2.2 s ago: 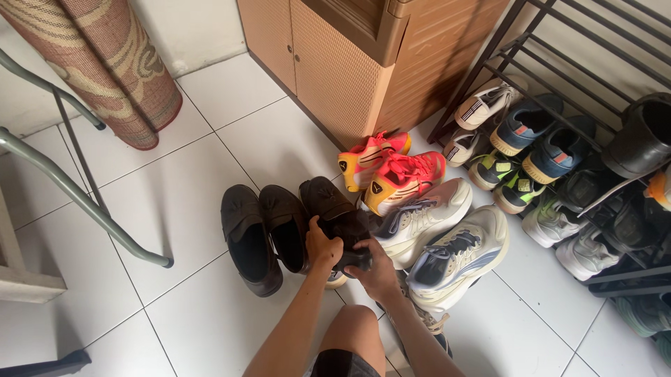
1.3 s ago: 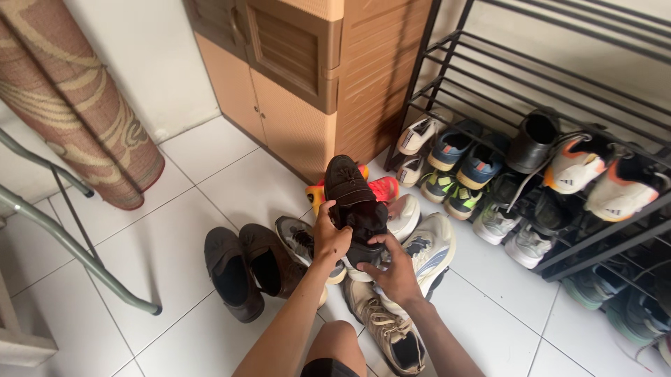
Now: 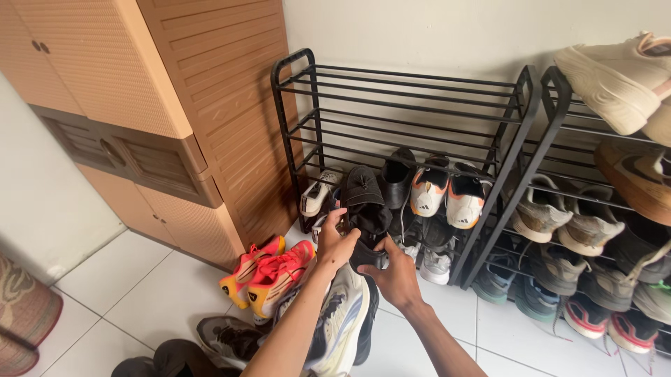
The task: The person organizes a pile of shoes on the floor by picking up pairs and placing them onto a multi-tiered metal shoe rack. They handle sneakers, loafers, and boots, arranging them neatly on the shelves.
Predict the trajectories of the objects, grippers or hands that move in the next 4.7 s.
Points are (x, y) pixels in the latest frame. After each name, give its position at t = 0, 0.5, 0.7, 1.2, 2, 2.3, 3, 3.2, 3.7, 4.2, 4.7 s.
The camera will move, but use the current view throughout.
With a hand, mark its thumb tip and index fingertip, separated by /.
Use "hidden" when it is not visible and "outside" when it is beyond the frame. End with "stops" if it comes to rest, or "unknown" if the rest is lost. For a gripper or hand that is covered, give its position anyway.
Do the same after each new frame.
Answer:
black lace-up shoe: (365, 209) (355, 183) (360, 171) (365, 165) (368, 170) stops
left hand: (355, 230)/(344, 209) (347, 197)/(343, 187) (346, 184)/(347, 176) (354, 173)/(354, 170) (334, 192)/(336, 190) (345, 224)/(339, 213) (314, 300)/(303, 280) (305, 311)/(295, 291) (249, 341)/(240, 324) outside/(159, 367) outside
right hand: (359, 269)/(377, 253) (341, 217)/(355, 206) (341, 200)/(355, 191) (348, 191)/(361, 178) (364, 196)/(375, 185) (376, 219)/(383, 209) (388, 294)/(391, 274) (377, 302)/(379, 281) (358, 297)/(348, 289) (282, 314)/(283, 303) (214, 342)/(219, 325)

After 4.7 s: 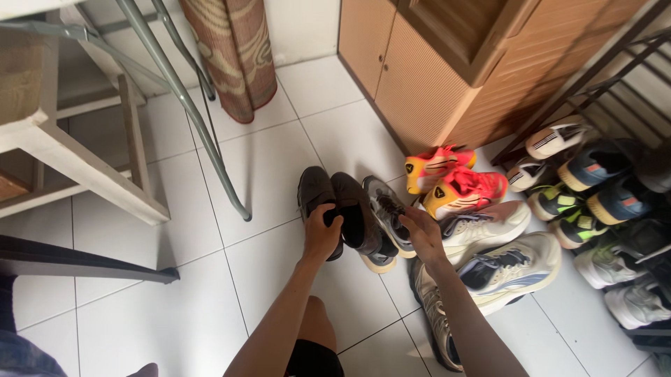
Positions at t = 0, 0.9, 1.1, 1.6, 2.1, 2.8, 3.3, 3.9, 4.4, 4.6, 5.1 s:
dark brown tassel loafer: (354, 212) (351, 204) (361, 206) (416, 199) (499, 216) (634, 269) (655, 247) (618, 157) (632, 126) stops
left hand: (338, 218)/(332, 206) (354, 199)/(347, 188) (356, 203)/(347, 192) (417, 232)/(401, 205) (494, 247)/(486, 217) (618, 290)/(593, 254) (638, 258)/(615, 231) (594, 173)/(582, 154) (603, 137)/(603, 128) (602, 137)/(606, 129) (599, 132)/(605, 128)
right hand: (405, 220)/(407, 208) (364, 219)/(372, 205) (378, 217)/(382, 206) (443, 226)/(447, 215) (534, 253)/(538, 240) (625, 354)/(663, 318) (626, 309)/(666, 293) (581, 187)/(611, 178) (591, 152)/(618, 143) (592, 153)/(618, 143) (587, 149)/(618, 139)

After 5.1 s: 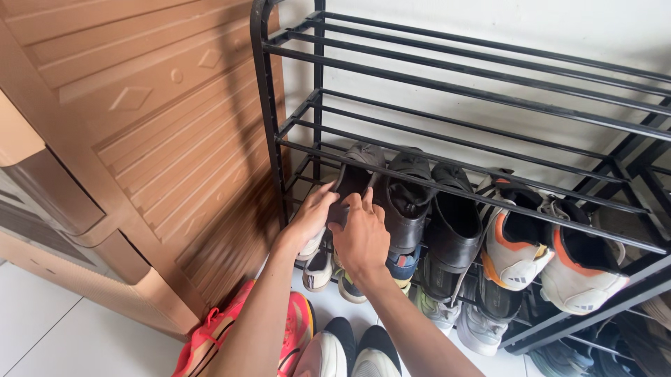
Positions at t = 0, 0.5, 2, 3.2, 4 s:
left hand: (334, 197)/(340, 183) (315, 195)/(308, 185) outside outside outside
right hand: (331, 232)/(349, 206) (330, 228)/(348, 192) outside outside outside

